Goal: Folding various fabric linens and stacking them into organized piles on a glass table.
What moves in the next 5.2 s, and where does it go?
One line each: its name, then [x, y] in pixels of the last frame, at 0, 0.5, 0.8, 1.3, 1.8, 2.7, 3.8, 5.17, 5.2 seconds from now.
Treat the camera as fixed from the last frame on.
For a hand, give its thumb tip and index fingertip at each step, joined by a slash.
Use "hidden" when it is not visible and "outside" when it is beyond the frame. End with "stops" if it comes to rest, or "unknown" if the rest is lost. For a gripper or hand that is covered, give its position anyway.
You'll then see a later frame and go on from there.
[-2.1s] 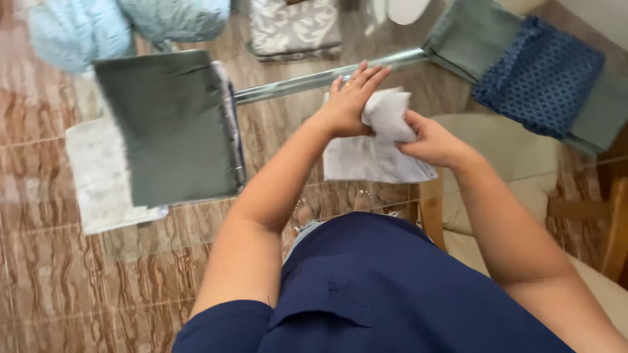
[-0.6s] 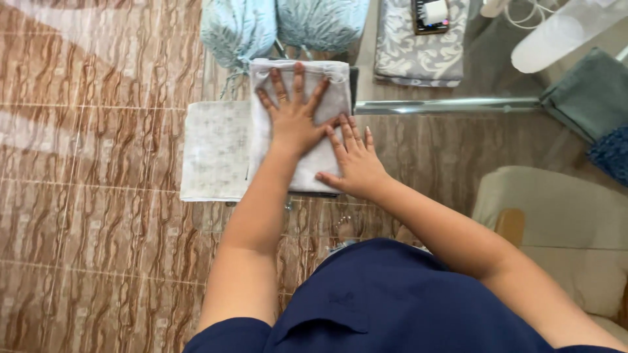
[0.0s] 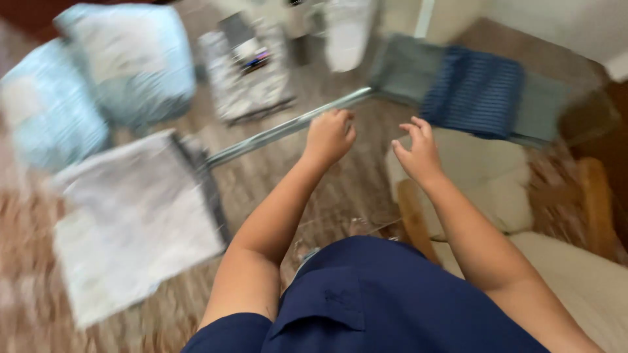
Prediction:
pale lavender-white cloth: [147, 201] [147, 201] [147, 201] [147, 201] [147, 201] [147, 201] [139, 232] [315, 173] [314, 177]
navy patterned cloth: [474, 91] [463, 107] [502, 85] [369, 111] [325, 153] [330, 157] [265, 249] stops
left hand: [352, 126]/[350, 118] [433, 118]/[424, 114] [471, 116]/[473, 90] [393, 129]/[402, 84] [312, 148]/[310, 133] [318, 152]/[294, 110] [192, 260]/[190, 240] [313, 208]/[310, 184] [324, 205]/[321, 181]
right hand: [394, 143]/[402, 127] [465, 159]/[473, 147] [517, 102]/[513, 96] [431, 105]/[403, 100] [337, 140]/[331, 121] [363, 156]/[358, 133] [246, 238]/[243, 243] [348, 188]/[335, 196] [358, 184]/[348, 191]

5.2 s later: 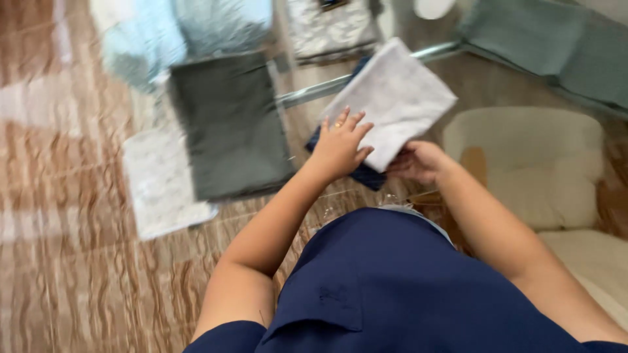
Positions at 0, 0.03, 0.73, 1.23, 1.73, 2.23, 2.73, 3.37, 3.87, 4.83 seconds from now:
pale lavender-white cloth: [391, 103] [396, 101] [407, 87] [419, 87] stops
gray-green pillowcase: [554, 51] [554, 51] [598, 47] outside outside [617, 9] outside outside [559, 71] outside
left hand: [371, 151]/[371, 125] [382, 150]/[383, 124] [403, 127]/[415, 103] [476, 106]/[482, 99] [512, 95]/[514, 74] outside outside [461, 9]/[458, 4] outside outside
right hand: [404, 140]/[387, 149] [414, 138]/[400, 146] [509, 103]/[539, 87] [507, 140]/[520, 137] [549, 114]/[553, 107] outside outside outside [613, 94]/[616, 104] outside

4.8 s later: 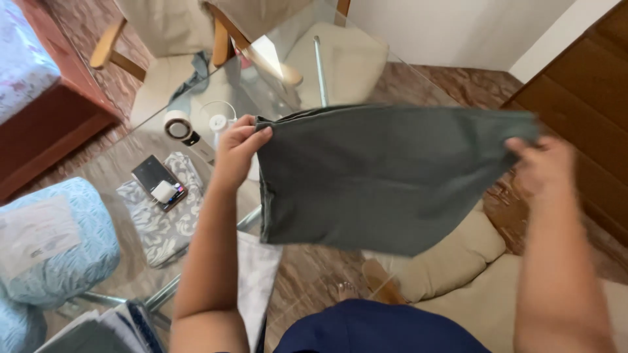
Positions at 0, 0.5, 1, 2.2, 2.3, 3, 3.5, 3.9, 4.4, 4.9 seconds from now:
gray-green pillowcase: [378, 176] [367, 173] [370, 187] [376, 201] [369, 195] [391, 192] [382, 184] [377, 198] [380, 209] [394, 203]
left hand: [268, 133]/[268, 143] [163, 142]/[144, 164] [135, 174]/[135, 159] [242, 134]/[239, 125] [252, 129]/[251, 121] [315, 191]/[308, 171] [281, 236]/[270, 234] [257, 247]/[261, 243] [254, 223]/[256, 212] [301, 157]/[297, 155]

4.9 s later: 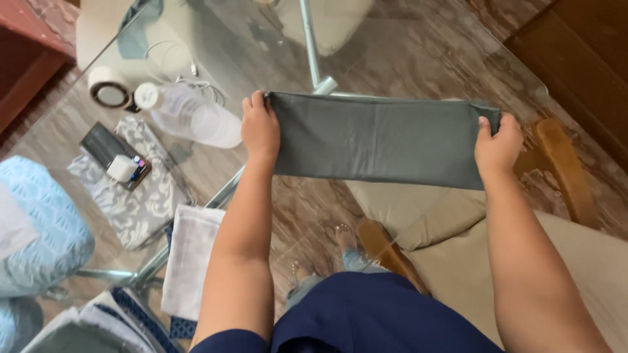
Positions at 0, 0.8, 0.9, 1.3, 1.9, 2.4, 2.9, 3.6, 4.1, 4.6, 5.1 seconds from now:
gray-green pillowcase: [379, 139] [376, 143] [379, 145] [373, 155] [330, 175] [363, 188] [360, 170] [210, 245] outside outside [168, 262]
left hand: [268, 99]/[263, 97] [346, 130]/[348, 107] [314, 123]/[313, 100] [292, 168]/[281, 147] [242, 210]/[205, 163] [381, 223]/[369, 171] [313, 183]/[298, 165] [189, 288]/[170, 267] outside outside [141, 325]/[114, 315]
right hand: [481, 119]/[493, 119] [393, 139]/[413, 105] [422, 139]/[443, 109] [431, 147]/[439, 116] [332, 208]/[321, 150] [430, 153]/[401, 162] [406, 162]/[419, 143] [253, 212]/[241, 187] [43, 332]/[7, 348] [54, 314]/[31, 322] [211, 203]/[205, 181]

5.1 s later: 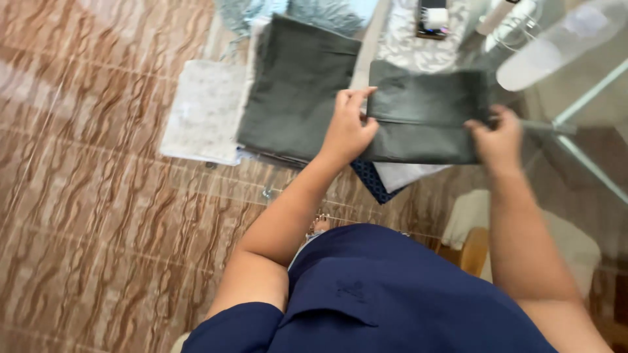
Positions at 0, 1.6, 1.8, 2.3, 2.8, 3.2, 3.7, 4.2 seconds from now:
gray-green pillowcase: [426, 115] [457, 115] stops
gray-green pillowcase: [297, 90] [490, 75] [468, 142] [442, 169] [434, 164] [440, 173] [535, 109] [548, 117]
left hand: [373, 121]/[375, 91] [315, 89]/[316, 65] [343, 135]/[346, 120] [369, 122]/[377, 102] [356, 115]/[358, 108] [352, 132]/[379, 124] outside outside

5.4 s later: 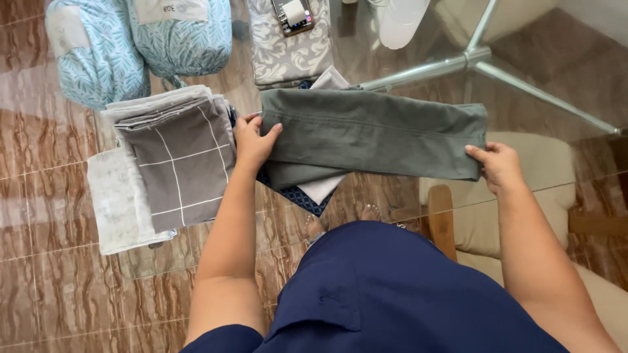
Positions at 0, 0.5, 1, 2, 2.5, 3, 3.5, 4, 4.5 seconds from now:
gray-green pillowcase: [373, 133] [378, 132] [370, 148] [369, 145] [386, 113] [363, 124] [351, 134] [412, 139] [418, 144]
left hand: [278, 126]/[264, 117] [287, 119]/[287, 119] [281, 136]/[260, 144] [261, 118]/[260, 110] [260, 105]/[245, 65] [254, 150]/[259, 147] [265, 161]/[266, 162] [410, 154]/[451, 135] [369, 176]/[379, 144]
right hand: [469, 148]/[480, 142] [473, 140]/[475, 139] [469, 134]/[467, 137] [488, 102]/[491, 93] [522, 87]/[523, 65] [495, 137]/[481, 131] [354, 170]/[351, 117] [472, 138]/[453, 135] [464, 168]/[467, 156]

